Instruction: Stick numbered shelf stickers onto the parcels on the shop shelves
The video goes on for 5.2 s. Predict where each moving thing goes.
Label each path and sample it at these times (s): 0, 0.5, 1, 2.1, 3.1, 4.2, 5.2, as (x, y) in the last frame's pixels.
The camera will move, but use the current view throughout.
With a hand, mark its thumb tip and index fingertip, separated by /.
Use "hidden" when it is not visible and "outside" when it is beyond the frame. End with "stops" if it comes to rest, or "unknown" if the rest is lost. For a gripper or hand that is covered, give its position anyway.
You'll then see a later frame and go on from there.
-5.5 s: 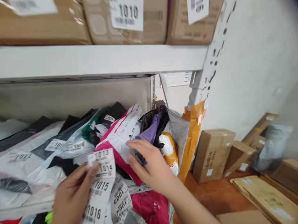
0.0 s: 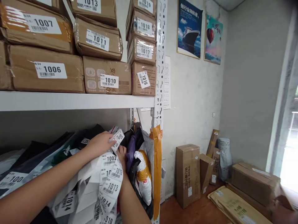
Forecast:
long strip of numbered stickers: (106, 180) (107, 190) (102, 188) (107, 190) (96, 214) (118, 217) (111, 209)
purple and black mailer bag: (131, 151) (129, 151) (126, 152) (125, 155) stops
white parcel with orange tape: (143, 174) (143, 174) (143, 174) (143, 174) (142, 168) (146, 167) (146, 167)
number sticker 1015: (119, 136) (119, 148) (113, 145) (119, 154) stops
number sticker 1016: hidden (117, 155) (111, 155) hidden (111, 189) (128, 181) (125, 168)
number sticker 1017: hidden hidden hidden (113, 169) (102, 211) (124, 195) (127, 182)
left hand: (115, 140)/(114, 141) (116, 152)/(114, 155) (109, 151)/(110, 152) (116, 154)/(113, 158) (112, 180)/(96, 188) (130, 177)/(120, 187) (125, 184)/(116, 196)

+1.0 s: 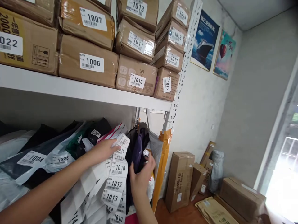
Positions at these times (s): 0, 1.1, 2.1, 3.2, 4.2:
long strip of numbered stickers: (111, 180) (114, 183) (109, 203) (126, 209) (123, 200)
white parcel with orange tape: (149, 171) (149, 171) (151, 167) (157, 166) (157, 166)
number sticker 1015: (124, 141) (128, 150) (129, 152) stops
number sticker 1016: (120, 150) hidden (122, 182) (136, 177) (132, 165)
number sticker 1017: hidden (121, 163) (113, 201) (132, 190) (137, 178)
left hand: (120, 146)/(119, 147) (125, 150)/(121, 154) (124, 174)/(107, 179) (138, 174)/(127, 182) (136, 179)/(125, 190)
right hand: (135, 164)/(145, 152) (131, 151)/(132, 149) (140, 171)/(143, 164) (139, 178)/(137, 178) (138, 169)/(132, 168)

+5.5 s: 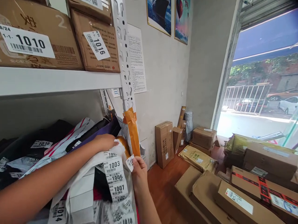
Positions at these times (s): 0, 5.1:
white parcel with orange tape: (122, 147) (121, 193)
number sticker 1017: (130, 163) (111, 186)

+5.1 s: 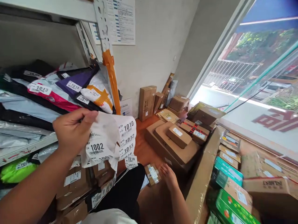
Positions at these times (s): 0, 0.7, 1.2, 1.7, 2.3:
long strip of numbered stickers: (109, 140) (122, 160) outside hidden hidden
left hand: (94, 110)/(95, 120) (116, 138)/(113, 144) unknown

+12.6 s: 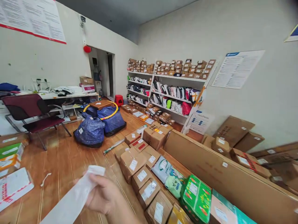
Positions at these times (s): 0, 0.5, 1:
long strip of numbered stickers: (74, 199) (77, 116) (104, 100)
right hand: (92, 180)/(85, 178) (124, 118)/(125, 118) (122, 106)/(120, 108)

